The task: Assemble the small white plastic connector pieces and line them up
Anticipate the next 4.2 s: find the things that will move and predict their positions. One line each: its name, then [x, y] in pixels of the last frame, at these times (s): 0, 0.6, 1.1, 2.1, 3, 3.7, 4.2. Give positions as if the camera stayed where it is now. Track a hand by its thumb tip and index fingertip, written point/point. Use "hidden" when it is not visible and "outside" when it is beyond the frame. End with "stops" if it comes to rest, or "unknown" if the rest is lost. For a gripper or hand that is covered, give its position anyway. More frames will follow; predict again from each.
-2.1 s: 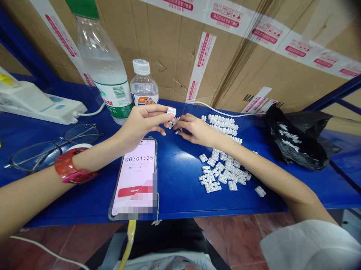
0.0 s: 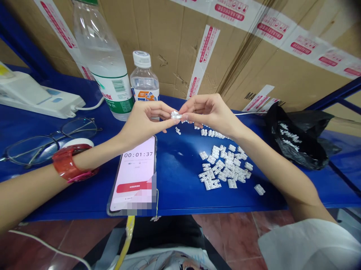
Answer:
right hand: [180, 117]/[182, 116] [174, 121]/[181, 119] [175, 115]/[180, 116] [183, 118]/[183, 122] [182, 115]/[182, 121] [179, 118]/[180, 123] [181, 118]/[176, 122]

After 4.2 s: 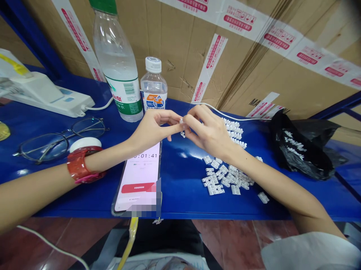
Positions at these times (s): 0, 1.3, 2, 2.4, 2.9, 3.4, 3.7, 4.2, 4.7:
white plastic connector block: [182, 121] [193, 116] [205, 119] stops
white plastic connector block: [208, 160] [208, 160] [208, 160] [208, 160] [209, 158] [188, 122] [186, 121] [180, 120] [181, 124]
left hand: [197, 130]/[186, 128] [186, 125]/[188, 121] [185, 124]/[188, 122] [185, 124]/[187, 122] [185, 124]/[187, 122] [192, 128]/[191, 128] [189, 123]/[188, 124] [183, 119]/[184, 115] [187, 128]/[187, 124]
right hand: [188, 122]/[182, 126] [194, 118]/[189, 116] [203, 119]/[199, 119] [199, 145]/[207, 141] [208, 163]/[205, 156] [186, 126]/[187, 125] [182, 127]/[180, 119] [186, 133]/[184, 132] [186, 135]/[186, 138]

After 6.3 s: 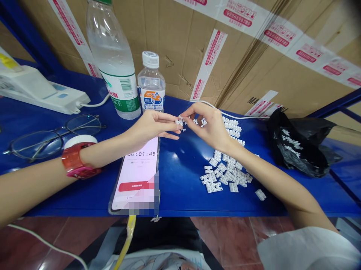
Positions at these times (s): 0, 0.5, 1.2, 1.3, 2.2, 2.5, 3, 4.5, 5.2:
left hand: [190, 128]/[186, 125] [190, 127]/[185, 124] [188, 122]/[187, 123] [187, 120]/[186, 121] [185, 123]/[185, 119] [187, 125]/[185, 120] [185, 129]/[182, 126] [182, 123]/[188, 117] [187, 124]/[185, 117]
right hand: [186, 117]/[183, 123] [184, 120]/[183, 124] [182, 121]/[178, 121] [182, 121]/[177, 120] [186, 126]/[183, 129] [185, 128]/[183, 131] [189, 114]/[187, 117] [179, 119]/[182, 126] [184, 123]/[177, 114]

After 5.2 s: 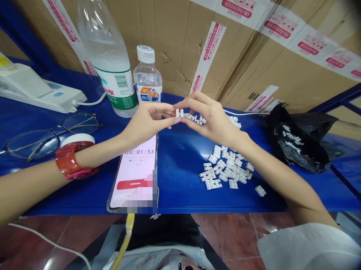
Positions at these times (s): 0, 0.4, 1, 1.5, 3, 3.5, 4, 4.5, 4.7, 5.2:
white plastic connector block: [179, 113] [189, 119] [201, 131] stops
white plastic connector block: hidden hidden hidden hidden [164, 104] [169, 111] stops
left hand: [185, 121]/[183, 113] [183, 124]/[186, 117] [183, 122]/[189, 121] [184, 129]/[191, 132] [167, 97]/[168, 104] [167, 110]/[173, 109] [171, 105]/[175, 113] [169, 107]/[172, 110] [167, 105]/[170, 108] [171, 110]/[173, 114]
right hand: [181, 120]/[174, 111] [191, 124]/[188, 120] [200, 132]/[200, 131] [221, 146]/[211, 148] [180, 122]/[176, 117] [180, 110]/[176, 109] [176, 111]/[168, 109] [176, 109]/[164, 105] [170, 115]/[160, 101] [170, 115]/[158, 104]

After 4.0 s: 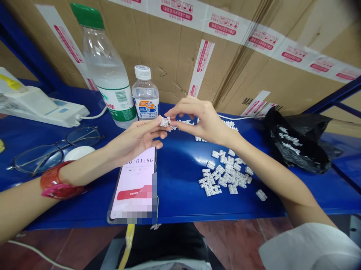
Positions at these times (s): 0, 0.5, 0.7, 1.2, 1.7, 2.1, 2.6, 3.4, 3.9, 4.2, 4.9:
left hand: [167, 116]/[171, 123] [165, 118]/[169, 120] [164, 116]/[167, 118] [167, 121]/[169, 124] [165, 118]/[168, 118] [166, 119]/[169, 113] [173, 128]/[172, 123] [171, 130]/[171, 122] [171, 130]/[172, 124] [171, 129]/[171, 124] [169, 124]/[171, 124]
right hand: [172, 121]/[165, 120] [171, 120]/[160, 116] [166, 125]/[157, 113] [167, 125]/[155, 116] [166, 123]/[160, 113] [189, 125]/[183, 126] [181, 120]/[180, 121] [163, 126]/[165, 126] [164, 124]/[166, 125] [166, 123]/[167, 126] [169, 126]/[163, 126]

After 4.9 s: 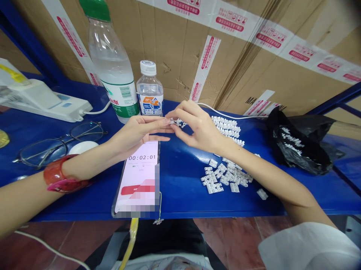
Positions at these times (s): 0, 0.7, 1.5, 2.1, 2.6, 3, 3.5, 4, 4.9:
white plastic connector block: [171, 121] [172, 123] [194, 129] [203, 143] stops
pile of white connector blocks: [227, 174] [227, 174] [227, 174] [227, 174] [227, 174] [227, 173] [212, 173] [208, 174] [211, 170]
white plastic connector block: hidden hidden hidden hidden hidden hidden [243, 160] [243, 160] [233, 149]
left hand: [174, 121]/[175, 121] [177, 125]/[177, 123] [179, 127]/[180, 125] [178, 130]/[181, 126] [174, 123]/[178, 121] [174, 123]/[178, 122] [174, 124]/[177, 123] [173, 120]/[176, 122] [177, 125]/[178, 124]
right hand: [173, 123]/[168, 123] [171, 125]/[168, 126] [195, 133]/[195, 130] [215, 135]/[211, 131] [247, 196]/[248, 155] [229, 193]/[226, 154] [205, 187]/[204, 153] [201, 200]/[192, 163] [231, 154]/[228, 149]

